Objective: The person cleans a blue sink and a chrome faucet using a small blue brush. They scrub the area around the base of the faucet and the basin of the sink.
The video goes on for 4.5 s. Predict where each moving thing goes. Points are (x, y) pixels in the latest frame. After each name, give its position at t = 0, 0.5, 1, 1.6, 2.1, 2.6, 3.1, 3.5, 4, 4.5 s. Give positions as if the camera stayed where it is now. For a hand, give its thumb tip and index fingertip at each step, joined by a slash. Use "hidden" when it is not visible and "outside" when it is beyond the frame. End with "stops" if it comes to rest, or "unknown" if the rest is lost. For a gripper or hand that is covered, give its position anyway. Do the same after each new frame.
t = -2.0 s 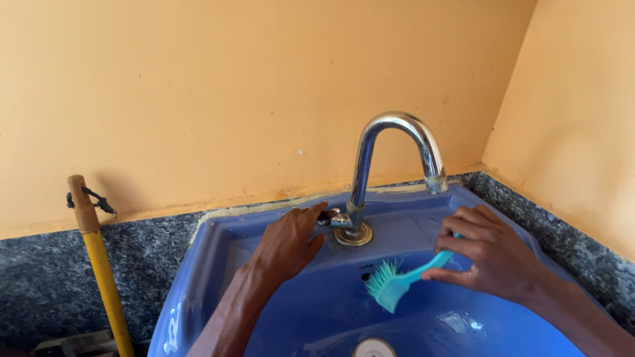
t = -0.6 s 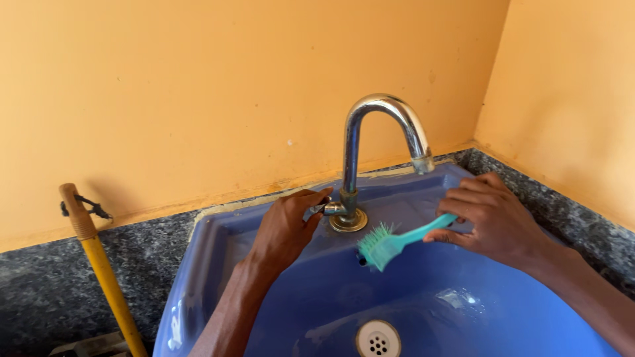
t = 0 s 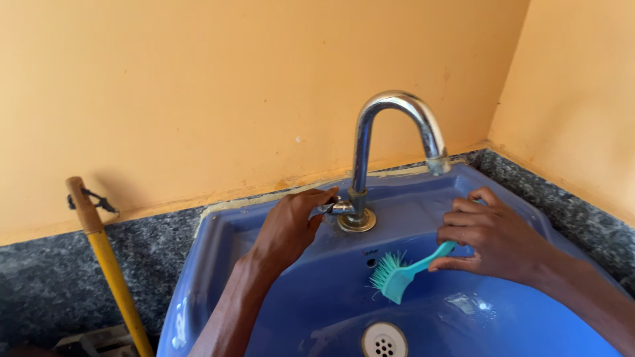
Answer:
turquoise scrub brush: (411, 271) (403, 264) (399, 247) (406, 271) (409, 273) (434, 289) (402, 303) (406, 310) (396, 313) (387, 303)
left hand: (322, 221)/(337, 188) (321, 219)/(336, 187) (320, 217)/(334, 186) (295, 218)/(334, 185) (299, 216)/(323, 197) (303, 215)/(317, 199) (305, 214)/(316, 196) (306, 213)/(316, 200) (306, 211)/(316, 197) (294, 202)/(305, 190)
right hand: (432, 272)/(440, 242) (431, 272)/(436, 245) (427, 256)/(443, 231) (432, 270)/(435, 242) (429, 273)/(431, 244) (431, 286)/(440, 263) (423, 298)/(429, 289) (424, 299)/(427, 292) (421, 295)/(436, 294) (404, 291)/(408, 283)

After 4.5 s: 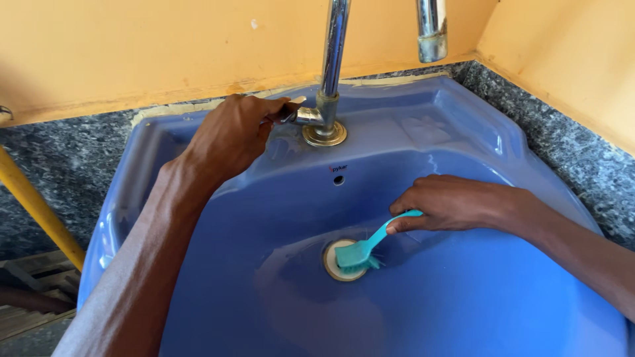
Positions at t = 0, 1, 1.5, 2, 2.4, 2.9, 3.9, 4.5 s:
turquoise scrub brush: (371, 244) (382, 248) (381, 260) (382, 258) (384, 259) (396, 265) (396, 264) (370, 270)
left hand: (269, 123)/(284, 110) (290, 135)/(301, 128) (291, 135)/(304, 125) (294, 137)/(304, 128) (294, 138)/(306, 128) (292, 138)/(303, 126) stops
right hand: (392, 232)/(395, 225) (406, 243)/(409, 233) (403, 245)/(412, 241) (404, 251)/(406, 241) (404, 252)/(405, 239) (410, 248)/(417, 235) (412, 257)/(421, 238) (402, 267)/(406, 261)

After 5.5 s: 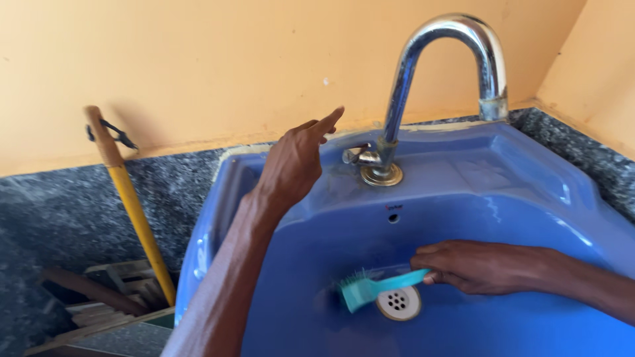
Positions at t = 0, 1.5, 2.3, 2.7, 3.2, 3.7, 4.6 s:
turquoise scrub brush: (380, 287) (340, 318) (331, 325) (336, 323) (347, 317) (353, 326) (345, 328)
left hand: (308, 151)/(341, 111) (319, 136)/(334, 128) (245, 183)/(259, 164) (249, 196)/(242, 163) (246, 200)/(249, 184) stops
right hand: (419, 283)/(422, 279) (376, 293)/(407, 300) (409, 348)/(389, 328) (400, 354)/outside (407, 356)/(402, 350) outside/(422, 356) outside/(394, 336)

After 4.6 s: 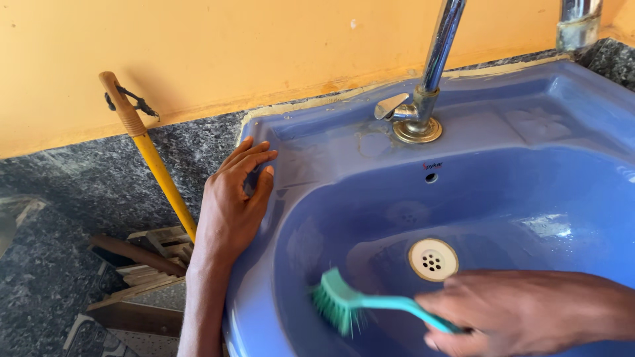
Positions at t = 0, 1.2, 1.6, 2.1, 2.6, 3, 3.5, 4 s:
turquoise scrub brush: (377, 302) (396, 310) (401, 324) (421, 343) (459, 351) (431, 346) (473, 349) outside
right hand: (427, 341)/(430, 310) (462, 337)/(486, 336) (464, 348)/(494, 337) outside/(527, 345) outside/(557, 351) outside/(521, 344) outside/(547, 353) outside

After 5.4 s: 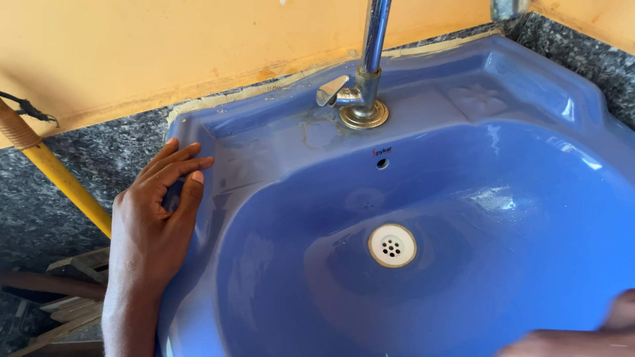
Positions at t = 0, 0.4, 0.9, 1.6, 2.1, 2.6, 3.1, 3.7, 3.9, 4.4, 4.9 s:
turquoise scrub brush: hidden (446, 356) outside outside outside outside outside outside outside outside outside
right hand: outside/(475, 342) outside/(476, 345) outside/(480, 345) outside/(483, 346) outside/(487, 347) (555, 350)/(504, 339) (570, 349)/(529, 337) outside/(522, 353) outside/(484, 355) outside/(502, 348) outside/(487, 348)

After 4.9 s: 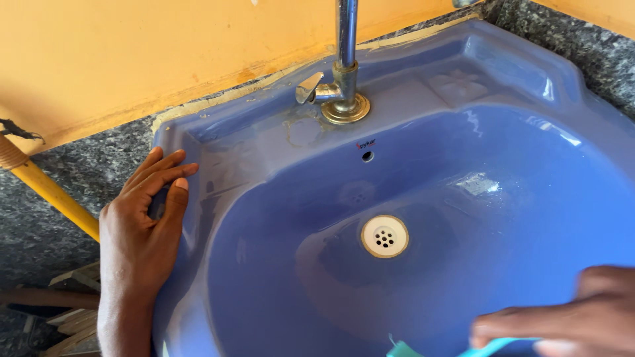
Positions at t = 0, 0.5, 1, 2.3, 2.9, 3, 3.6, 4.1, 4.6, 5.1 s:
turquoise scrub brush: (474, 351) (388, 349) (441, 351) (392, 347) (392, 345) (436, 332) (484, 282) (493, 242) (480, 315) (520, 304)
right hand: (539, 351)/(480, 331) outside/(421, 335) (527, 354)/(472, 333) (470, 351)/(421, 331) (480, 349)/(438, 331) (510, 332)/(471, 320) (512, 297)/(486, 281) (532, 262)/(504, 245) (523, 300)/(501, 277) (532, 318)/(495, 300)

